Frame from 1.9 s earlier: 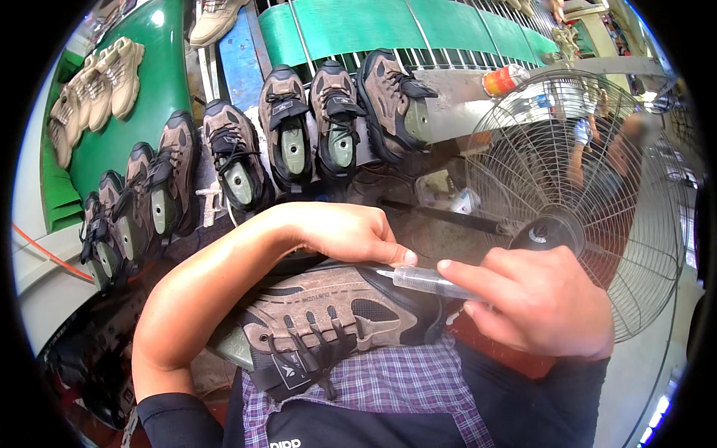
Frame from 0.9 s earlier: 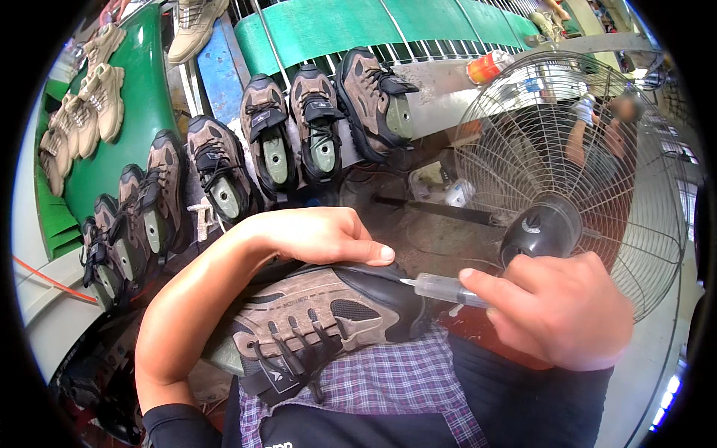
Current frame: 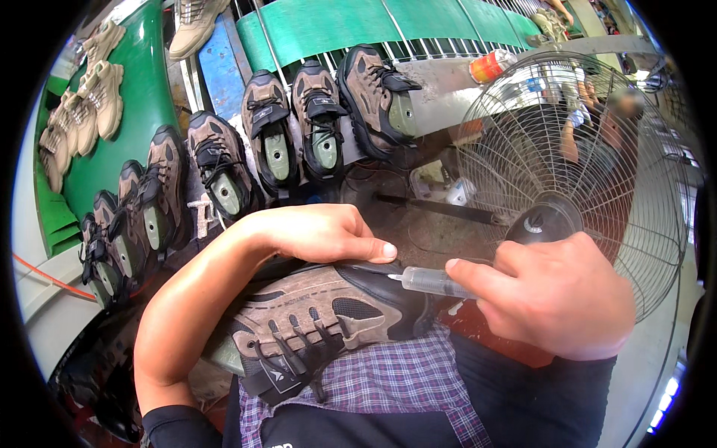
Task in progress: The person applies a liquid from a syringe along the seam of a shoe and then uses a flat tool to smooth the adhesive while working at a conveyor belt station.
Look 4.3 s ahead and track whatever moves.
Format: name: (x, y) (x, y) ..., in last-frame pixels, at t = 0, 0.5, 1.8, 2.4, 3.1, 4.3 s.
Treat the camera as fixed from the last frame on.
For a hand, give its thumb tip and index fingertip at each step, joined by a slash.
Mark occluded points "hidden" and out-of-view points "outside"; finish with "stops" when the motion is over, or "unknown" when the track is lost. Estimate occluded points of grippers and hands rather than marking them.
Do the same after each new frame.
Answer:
clear plastic syringe: (443, 283) (431, 278) (454, 279) (443, 270) (421, 268) (483, 268)
left hand: (393, 253)/(361, 273) (397, 250)/(361, 270) (394, 244)/(360, 269) (394, 245)/(361, 270) (393, 245)/(359, 270) (377, 244)/(344, 268)
right hand: (496, 299)/(470, 271) (489, 296)/(460, 264) (505, 298)/(479, 264) (502, 294)/(472, 257) (480, 289)/(447, 253) (535, 297)/(512, 247)

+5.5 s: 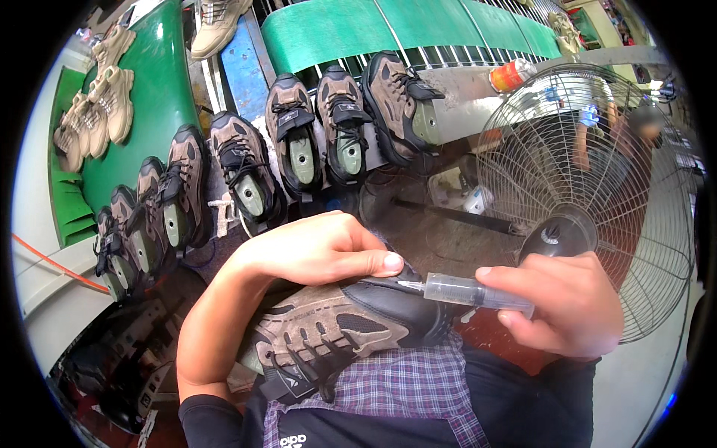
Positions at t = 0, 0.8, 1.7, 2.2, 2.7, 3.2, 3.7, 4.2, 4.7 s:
brown and black hiking shoe: (342, 327) (337, 323) (259, 237) (273, 257) (274, 257) (267, 254) stops
clear plastic syringe: (468, 293) (494, 274) (399, 139) (290, 73) (288, 57) (339, 155) (331, 146) (353, 188) (411, 159)
left hand: (395, 270)/(377, 275) (373, 281)/(376, 258) (179, 194)/(217, 163) (193, 222)/(246, 178) (202, 217)/(254, 174) (200, 216)/(254, 176) (197, 216)/(254, 173) (193, 218)/(246, 179) (217, 205)/(249, 179)
right hand: (510, 315)/(490, 274) (522, 311)/(511, 251) (416, 208)/(399, 142) (282, 130)/(292, 74) (283, 110)/(291, 58) (372, 206)/(346, 122) (383, 191)/(343, 113) (408, 236)/(376, 171) (434, 220)/(427, 135)

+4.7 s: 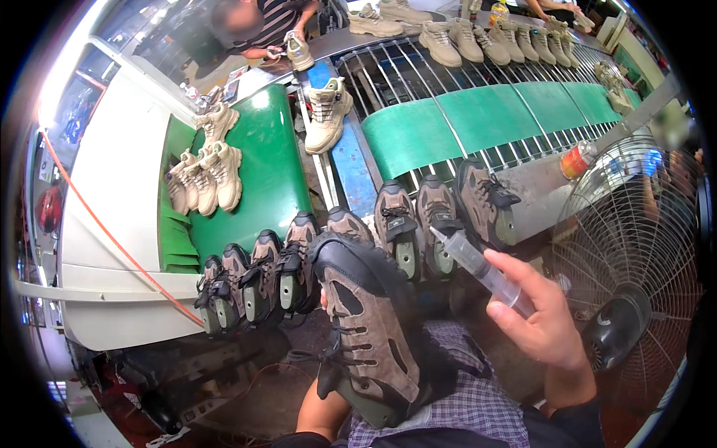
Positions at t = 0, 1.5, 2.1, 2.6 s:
brown and black hiking shoe: (375, 327) (505, 195) (544, 212) hidden
clear plastic syringe: (484, 270) (571, 353) (502, 309) (349, 425)
left hand: (338, 284)/(364, 267) (488, 171)/(466, 159) (398, 332)/(406, 330) (363, 438)/(364, 435)
right hand: (496, 309)/(494, 254) (565, 374)/(576, 350) (512, 335)/(499, 318) (361, 427)/(354, 418)

